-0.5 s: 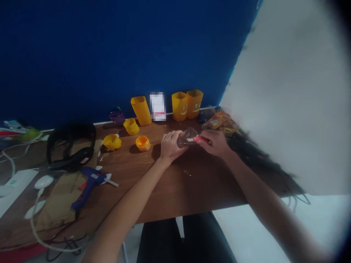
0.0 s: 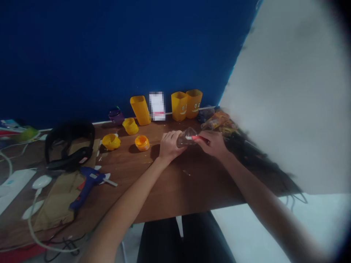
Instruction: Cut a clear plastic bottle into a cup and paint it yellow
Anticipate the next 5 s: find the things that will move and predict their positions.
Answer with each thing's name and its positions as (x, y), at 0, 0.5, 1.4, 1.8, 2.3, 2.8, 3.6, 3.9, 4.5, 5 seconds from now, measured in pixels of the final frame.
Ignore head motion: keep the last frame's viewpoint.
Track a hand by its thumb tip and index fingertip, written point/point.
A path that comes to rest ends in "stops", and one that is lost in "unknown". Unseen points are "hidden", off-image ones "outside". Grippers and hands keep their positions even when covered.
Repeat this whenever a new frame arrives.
red utility knife: (199, 138) (198, 135) (199, 140) (198, 134) (199, 135) (200, 139) (199, 137) (199, 135) (201, 128) (199, 133)
left hand: (188, 144)/(182, 134) (186, 142)/(180, 131) (186, 146)/(179, 137) (187, 143)/(181, 136) (186, 142)/(176, 127) (186, 146)/(183, 133) (189, 144)/(186, 135) (188, 144)/(184, 134) (189, 142)/(180, 129) (188, 142)/(175, 130)
right hand: (195, 140)/(200, 142) (194, 135)/(199, 140) (195, 141)/(199, 143) (194, 134)/(202, 142) (194, 134)/(199, 141) (196, 141)/(202, 144) (195, 137)/(204, 142) (194, 136)/(201, 141) (199, 128)/(203, 137) (197, 131)/(196, 136)

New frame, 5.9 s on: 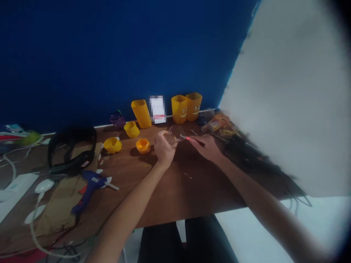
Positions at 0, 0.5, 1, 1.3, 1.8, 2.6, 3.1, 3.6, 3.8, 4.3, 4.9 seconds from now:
clear cut plastic bottle: (173, 137) (174, 138) (176, 137) (180, 139) (181, 137) (179, 137) (180, 138) (179, 136) (178, 137) (177, 137) (180, 138)
red utility knife: (192, 140) (193, 139) (195, 137) (198, 135) (201, 133) (199, 137) (199, 138) (198, 137) (197, 137) (203, 131) (200, 137)
left hand: (175, 139)/(166, 133) (176, 141)/(169, 134) (176, 142)/(171, 134) (183, 148)/(177, 138) (188, 142)/(176, 132) (181, 144)/(174, 133) stops
right hand: (191, 141)/(187, 139) (191, 139)/(189, 135) (193, 137)/(191, 134) (196, 134)/(195, 131) (198, 133)/(195, 130) (197, 137)/(193, 135) (197, 138)/(194, 135) (195, 138)/(195, 133) (195, 138)/(195, 131) (202, 133)/(200, 128) (197, 139)/(193, 135)

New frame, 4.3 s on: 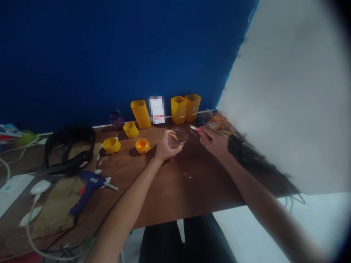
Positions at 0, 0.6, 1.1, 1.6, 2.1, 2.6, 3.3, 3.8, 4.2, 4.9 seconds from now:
clear cut plastic bottle: (177, 137) (179, 138) (180, 139) (180, 139) (166, 136) (173, 136) (176, 138) (178, 139) stops
red utility knife: (202, 131) (199, 138) (200, 134) (196, 140) (199, 135) (198, 136) (195, 140) stops
left hand: (181, 146)/(174, 135) (182, 146)/(175, 134) (187, 149)/(177, 134) (181, 145)/(177, 131) (175, 136)/(166, 131) (178, 141)/(170, 132) (177, 139)/(173, 133) (177, 141)/(174, 135) (177, 140)/(174, 134) (177, 143)/(176, 136)
right hand: (201, 133)/(199, 128) (196, 139)/(192, 135) (200, 134)/(197, 131) (194, 140)/(190, 138) (196, 136)/(194, 134) (196, 137)/(192, 135) (193, 140)/(192, 138) (194, 139)/(193, 137) (193, 141)/(191, 142) (193, 140)/(193, 139)

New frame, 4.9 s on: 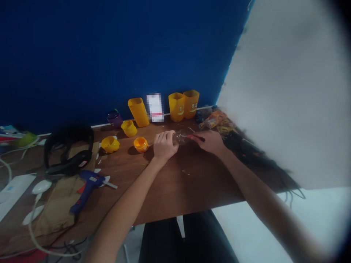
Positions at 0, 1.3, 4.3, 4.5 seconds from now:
red utility knife: (194, 137) (194, 136) (198, 127) (198, 128)
left hand: (175, 141)/(174, 134) (176, 147)/(175, 138) (184, 142)/(173, 133) (177, 137)/(172, 131)
right hand: (192, 137)/(192, 136) (192, 136)/(190, 131) (198, 130)/(201, 128) (198, 131)/(199, 126)

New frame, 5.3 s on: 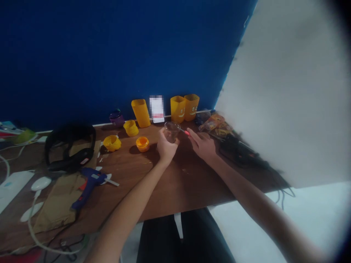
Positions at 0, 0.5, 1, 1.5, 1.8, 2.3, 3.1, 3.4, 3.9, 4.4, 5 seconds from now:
clear cut plastic bottle: (171, 134) (171, 133) (185, 139) (172, 134) (172, 134) (174, 134) (183, 138) (178, 135) (174, 134) (173, 135) (172, 135)
red utility knife: (190, 135) (190, 135) (197, 132) (189, 137) (190, 136) (197, 130) (197, 129) (198, 131) (192, 137) (199, 130) (197, 132)
left hand: (178, 139)/(167, 128) (175, 140)/(166, 128) (183, 145)/(177, 132) (172, 139)/(166, 128) (173, 140)/(165, 128) (180, 141)/(172, 131) (182, 145)/(175, 134) (178, 141)/(171, 131) (177, 142)/(170, 131) (180, 138)/(172, 130) (174, 135)/(168, 127)
right hand: (190, 137)/(189, 129) (191, 138)/(188, 129) (196, 135)/(195, 127) (190, 139)/(188, 131) (190, 139)/(188, 131) (198, 132)/(197, 124) (198, 134)/(196, 126) (198, 134)/(196, 126) (193, 138)/(191, 130) (199, 132)/(198, 125) (197, 134)/(195, 127)

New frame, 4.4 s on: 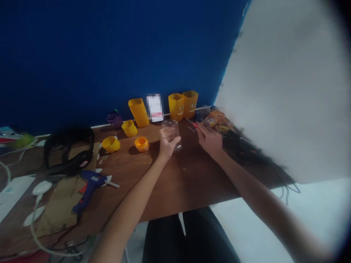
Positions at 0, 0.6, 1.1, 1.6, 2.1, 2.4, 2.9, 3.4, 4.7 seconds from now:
clear cut plastic bottle: (172, 134) (170, 134) (171, 132) (171, 133) (172, 133) (172, 133) (172, 134) (182, 136) (172, 134)
red utility knife: (198, 128) (196, 130) (195, 131) (195, 131) (195, 130) (192, 135) (192, 134) stops
left hand: (179, 137)/(170, 130) (173, 134)/(166, 126) (178, 134)/(166, 127) (179, 137)/(167, 129) (176, 138)/(167, 128) (174, 137)/(166, 128) (175, 139)/(166, 129) (188, 145)/(179, 133) (176, 141)/(171, 130)
right hand: (198, 130)/(197, 122) (196, 132)/(194, 125) (195, 133)/(192, 126) (195, 133)/(193, 125) (196, 133)/(192, 125) (192, 137)/(188, 129) (192, 136)/(189, 129) stops

